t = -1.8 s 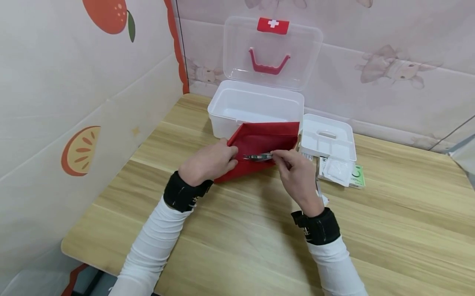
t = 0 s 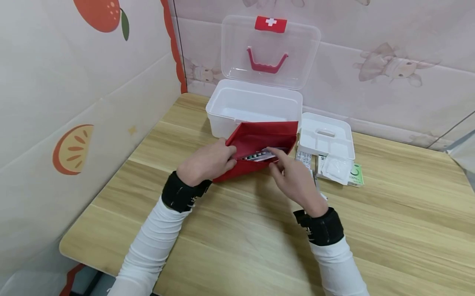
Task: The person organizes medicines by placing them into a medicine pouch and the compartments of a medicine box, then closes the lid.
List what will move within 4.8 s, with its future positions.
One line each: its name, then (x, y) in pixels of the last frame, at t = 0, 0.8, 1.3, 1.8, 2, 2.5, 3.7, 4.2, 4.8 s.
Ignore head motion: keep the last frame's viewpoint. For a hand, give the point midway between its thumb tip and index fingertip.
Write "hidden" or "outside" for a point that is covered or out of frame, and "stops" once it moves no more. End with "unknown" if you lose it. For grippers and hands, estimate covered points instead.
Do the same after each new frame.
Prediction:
right hand: (266, 157) (306, 165) (305, 176) (300, 173) (300, 169) (297, 167) (302, 162) (303, 160) (307, 151)

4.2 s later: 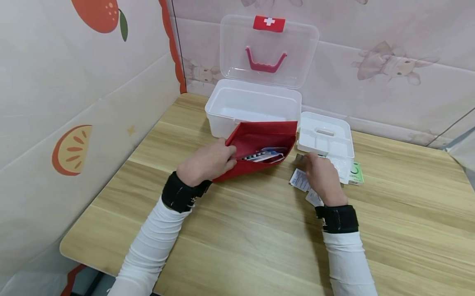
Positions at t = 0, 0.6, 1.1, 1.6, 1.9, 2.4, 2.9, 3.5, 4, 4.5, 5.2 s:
silver blister pack: (301, 159) (303, 154) (312, 136) (288, 139) (274, 148) (263, 150) (256, 150) stops
right hand: (302, 159) (306, 151) (314, 140) (294, 142) (282, 152) (256, 158) (253, 159) (251, 160) (250, 165) (257, 161) (322, 160)

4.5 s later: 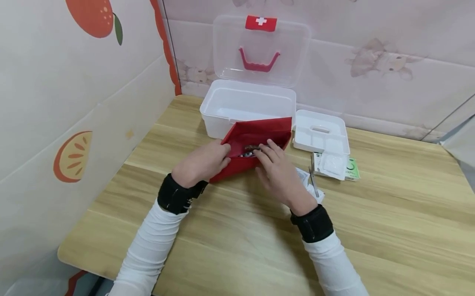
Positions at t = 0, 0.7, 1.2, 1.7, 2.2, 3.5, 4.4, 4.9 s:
small white sachet: (316, 194) (316, 194) (315, 198) (312, 195) (314, 196) (309, 160) (272, 138) (253, 149)
right hand: (253, 161) (318, 157) (315, 193) (315, 200) (315, 199) (309, 158) (281, 141) (260, 146)

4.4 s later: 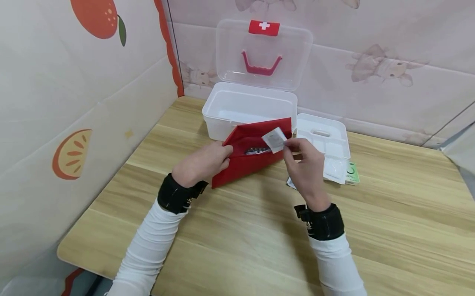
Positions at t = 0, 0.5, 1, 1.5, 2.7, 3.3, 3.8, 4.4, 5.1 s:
small white sachet: (275, 140) (255, 151) (250, 151) (238, 155) hidden hidden hidden hidden hidden
white sachet with dense print: (291, 183) (291, 183) (291, 183) (291, 183) (296, 179) (291, 164) (289, 161) stops
right hand: (282, 144) (261, 148) (256, 147) (243, 155) (296, 174) (295, 165) (299, 166) (295, 182) (297, 187)

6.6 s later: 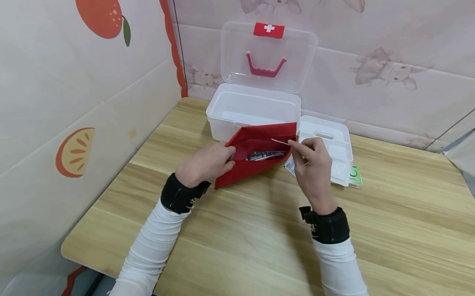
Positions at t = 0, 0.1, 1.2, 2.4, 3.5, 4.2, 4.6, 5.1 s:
small white sachet: (281, 142) (274, 145) (250, 157) (268, 156) hidden hidden hidden hidden
thin curved silver pill strip: (314, 193) (314, 193) (314, 193) hidden (316, 191) (319, 188) (317, 181) (309, 163)
right hand: (287, 146) (282, 147) (251, 158) (277, 154) (312, 188) (311, 187) (313, 181) (306, 161)

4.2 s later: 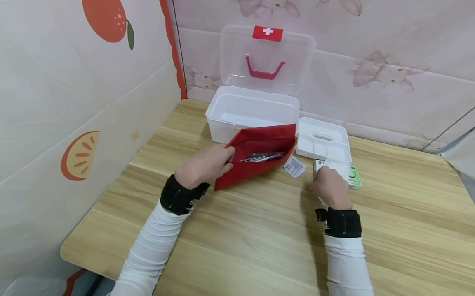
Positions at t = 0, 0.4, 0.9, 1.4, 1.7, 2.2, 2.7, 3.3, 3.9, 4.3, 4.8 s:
thin curved silver pill strip: (318, 189) (315, 182) (308, 164) (283, 154) (282, 152) (270, 153) (261, 156) (255, 157) (261, 156) stops
left hand: (229, 166) (229, 166) (230, 165) (230, 165) (231, 165) (232, 165) (231, 165) (231, 165) (235, 149) (233, 146) (236, 152)
right hand: (310, 187) (312, 182) (305, 162) (279, 151) (277, 149) (265, 146) (259, 152) (257, 155) (227, 184) (221, 180) (225, 176)

